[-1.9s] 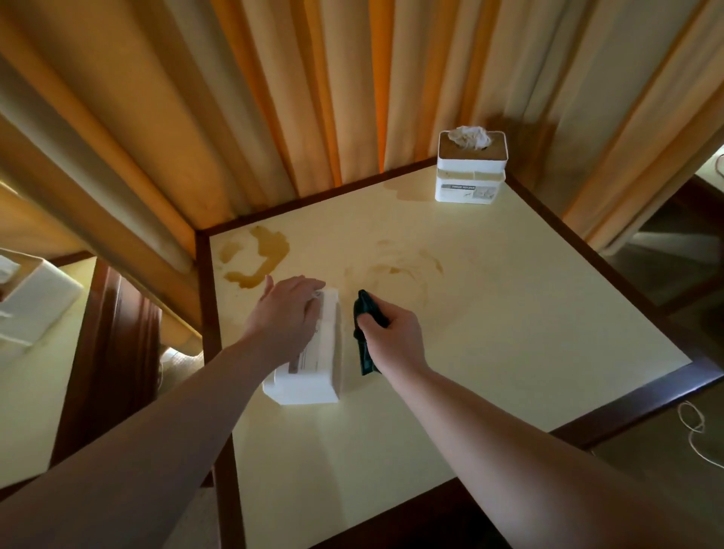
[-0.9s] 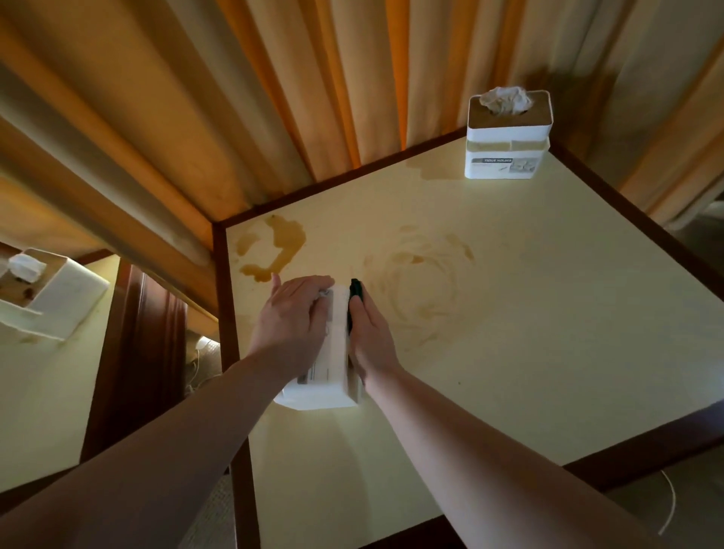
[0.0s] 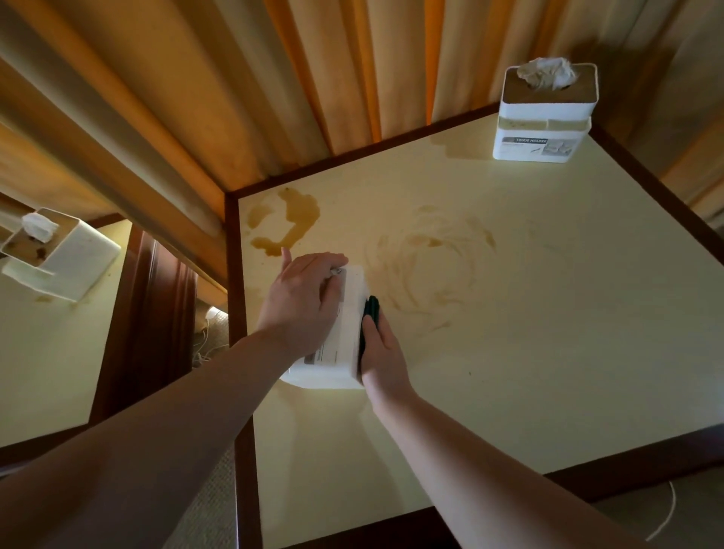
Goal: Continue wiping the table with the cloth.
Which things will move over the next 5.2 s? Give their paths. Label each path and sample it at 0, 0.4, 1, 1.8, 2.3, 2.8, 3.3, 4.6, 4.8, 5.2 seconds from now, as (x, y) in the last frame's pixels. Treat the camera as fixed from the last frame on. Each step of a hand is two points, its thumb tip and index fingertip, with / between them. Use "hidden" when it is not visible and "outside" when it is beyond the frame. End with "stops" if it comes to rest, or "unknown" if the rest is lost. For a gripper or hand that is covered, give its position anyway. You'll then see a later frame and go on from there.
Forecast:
white tissue box with wooden lid: (329, 334) (327, 333) (327, 332) (326, 331) (325, 336) (323, 337) (332, 336) (328, 327) (322, 328) (316, 317)
dark green folded cloth: (369, 317) (365, 283) (363, 322) (362, 293) (369, 316) (369, 304) (432, 322) (448, 357) stops
left hand: (329, 273)/(341, 260) (330, 274)/(340, 260) (329, 273)/(340, 261) (320, 270)/(342, 259) (320, 268)/(333, 257) (317, 267)/(332, 256) (324, 268)/(334, 256) (353, 332)/(318, 266) (329, 324)/(275, 275) (318, 322)/(290, 318)
right hand: (368, 318)/(371, 298) (360, 280)/(358, 257) (363, 318)/(361, 292) (356, 292)/(352, 267) (348, 321)/(353, 282) (354, 304)/(354, 270) (437, 291)/(421, 268) (378, 328)/(381, 284) (362, 321)/(367, 272) (333, 303)/(353, 295)

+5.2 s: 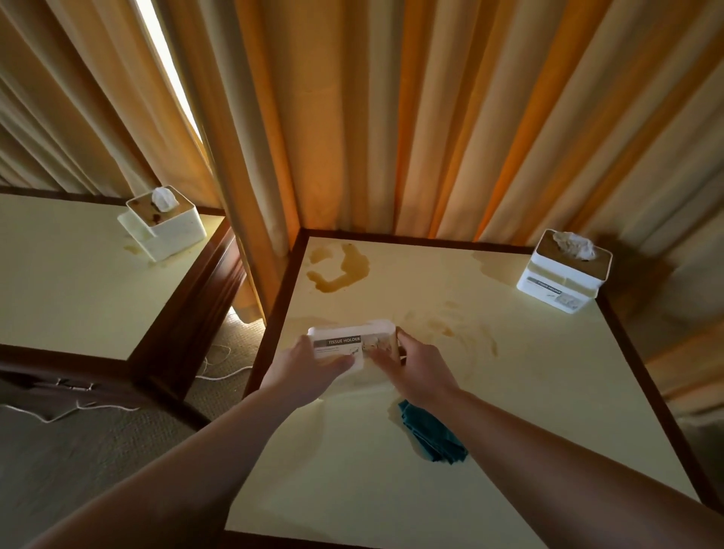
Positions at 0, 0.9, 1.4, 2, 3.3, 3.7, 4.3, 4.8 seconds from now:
white tissue box with wooden lid: (352, 351) (428, 258) stops
dark green folded cloth: (431, 434) (431, 434) (431, 434) (431, 434) (420, 390) (500, 345) (501, 361) (391, 332)
left hand: (355, 355)/(328, 344) (422, 284)/(396, 248) (411, 294)/(400, 254) (387, 379)/(385, 349) (387, 410)/(369, 373) stops
right hand: (372, 346)/(382, 346) (438, 274)/(458, 257) (450, 293)/(465, 259) (436, 376)/(442, 349) (429, 406)/(421, 383) (499, 354)/(498, 337) (499, 373)/(501, 358) (396, 345)/(393, 325)

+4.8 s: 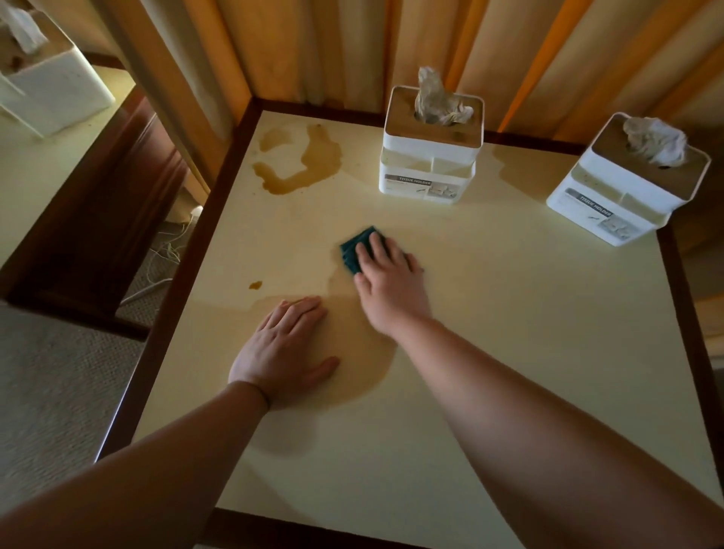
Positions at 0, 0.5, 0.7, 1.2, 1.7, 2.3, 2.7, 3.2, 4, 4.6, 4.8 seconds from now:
dark green folded cloth: (364, 252) (458, 239) (397, 224) (423, 330) (380, 274) (368, 294) (256, 291) (352, 293) (381, 290) (306, 320) (360, 292)
left hand: (334, 359)/(320, 310) (334, 358)/(320, 310) (334, 359)/(321, 311) (333, 359)/(319, 312) (315, 356)/(308, 310) (223, 321)/(191, 265) (183, 304)/(186, 267) (189, 296)/(188, 265) (202, 296)/(189, 265) (204, 300)/(187, 264) (207, 307)/(189, 266)
right hand: (361, 274)/(363, 246) (448, 254)/(456, 232) (389, 240)/(392, 216) (419, 360)/(417, 329) (366, 294)/(370, 266) (341, 317)/(353, 289) (228, 311)/(227, 284) (322, 316)/(333, 287) (354, 312)/(366, 284) (283, 348)/(291, 314) (335, 315)/(348, 289)

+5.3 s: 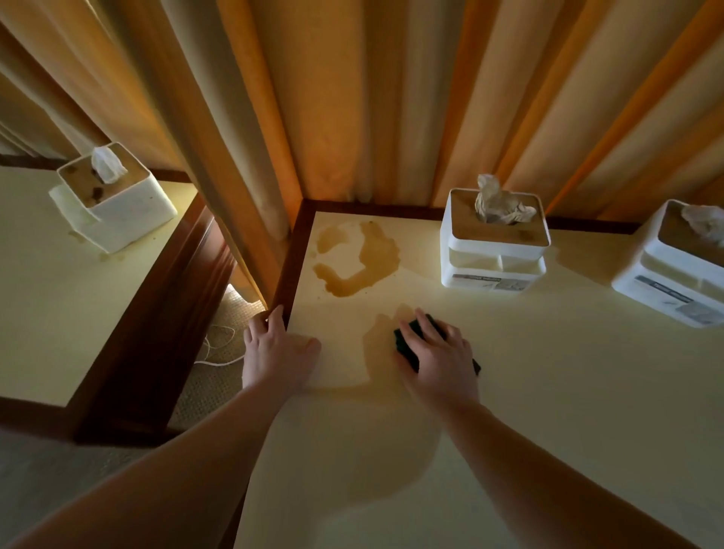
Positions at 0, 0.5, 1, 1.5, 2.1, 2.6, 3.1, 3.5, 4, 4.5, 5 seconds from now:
dark green folded cloth: (421, 342) (391, 281) (380, 268) (367, 228) (370, 278) (333, 221) (352, 276) (323, 253) (375, 281) (374, 320) (339, 272)
left hand: (314, 338)/(276, 306) (323, 326)/(275, 290) stops
right hand: (398, 350)/(403, 324) (395, 263)/(400, 252) (375, 277)/(382, 253) (364, 224)/(378, 209) (372, 289)/(375, 265) (334, 214)/(338, 206) (353, 288)/(356, 266) (325, 253)/(325, 241) (380, 294)/(381, 271) (384, 341)/(379, 317) (344, 281)/(343, 259)

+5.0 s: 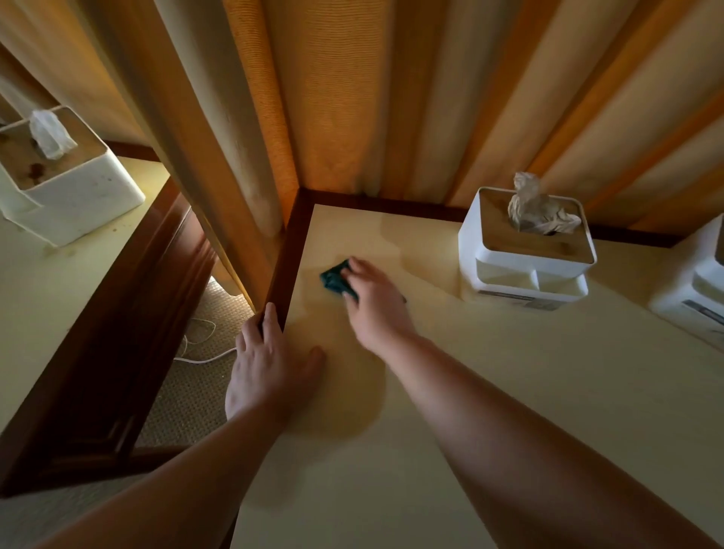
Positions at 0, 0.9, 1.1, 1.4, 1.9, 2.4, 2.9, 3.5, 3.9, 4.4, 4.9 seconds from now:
dark green folded cloth: (342, 280) (338, 313) (384, 362) (397, 293) (378, 314) (332, 203) (302, 222) (381, 289) (340, 217) (343, 351) (376, 395)
left hand: (320, 345)/(263, 300) (313, 342)/(265, 299) (302, 334)/(268, 299) (296, 326)/(267, 301) (303, 331)/(266, 299) (301, 330)/(264, 299) (302, 330)/(265, 299) (301, 331)/(264, 299) (292, 329)/(264, 300) (295, 321)/(268, 300) (310, 335)/(269, 304)
right hand: (348, 291)/(347, 264) (334, 330)/(334, 306) (388, 384)/(391, 349) (392, 308)/(401, 280) (382, 335)/(389, 304) (331, 210)/(341, 190) (302, 231)/(302, 208) (380, 305)/(392, 273) (338, 226)/(345, 205) (339, 377)/(341, 339) (376, 432)/(380, 376)

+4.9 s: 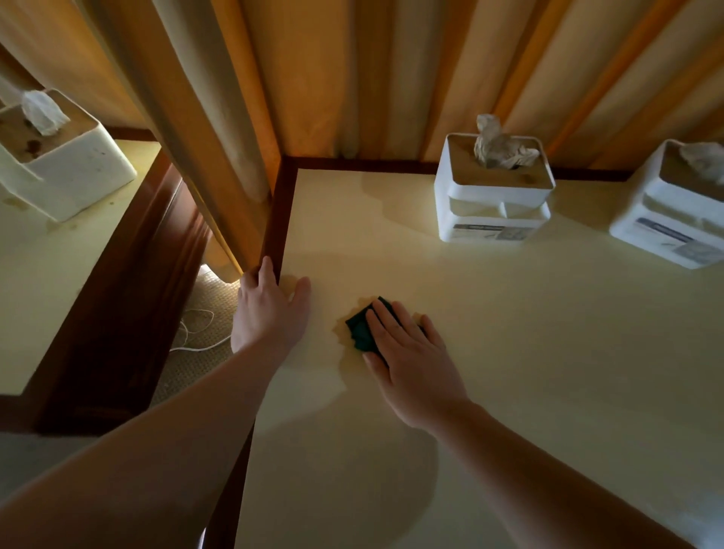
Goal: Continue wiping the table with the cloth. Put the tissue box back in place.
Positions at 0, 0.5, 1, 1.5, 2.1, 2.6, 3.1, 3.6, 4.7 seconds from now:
white tissue box with wooden lid: (494, 188) (494, 188) (490, 190) (437, 177) (335, 188) (341, 186) stops
dark green folded cloth: (369, 326) (402, 349) (402, 349) (402, 349) (402, 349) (402, 349) (380, 330) (436, 236) (383, 285)
left hand: (304, 276)/(264, 255) (379, 272)/(341, 230) (485, 234)/(446, 165) (435, 214)/(411, 158) (340, 231)/(293, 183) (343, 260)/(302, 222) (355, 292)/(352, 266) (413, 265)/(400, 243) (319, 299)/(325, 278)
right hand: (370, 348)/(371, 307) (467, 285)/(495, 245) (511, 228)/(568, 175) (462, 212)/(484, 153) (367, 215)/(373, 153) (397, 229)/(423, 193) (380, 348)/(381, 315) (440, 235)/(441, 218) (381, 295)/(387, 267)

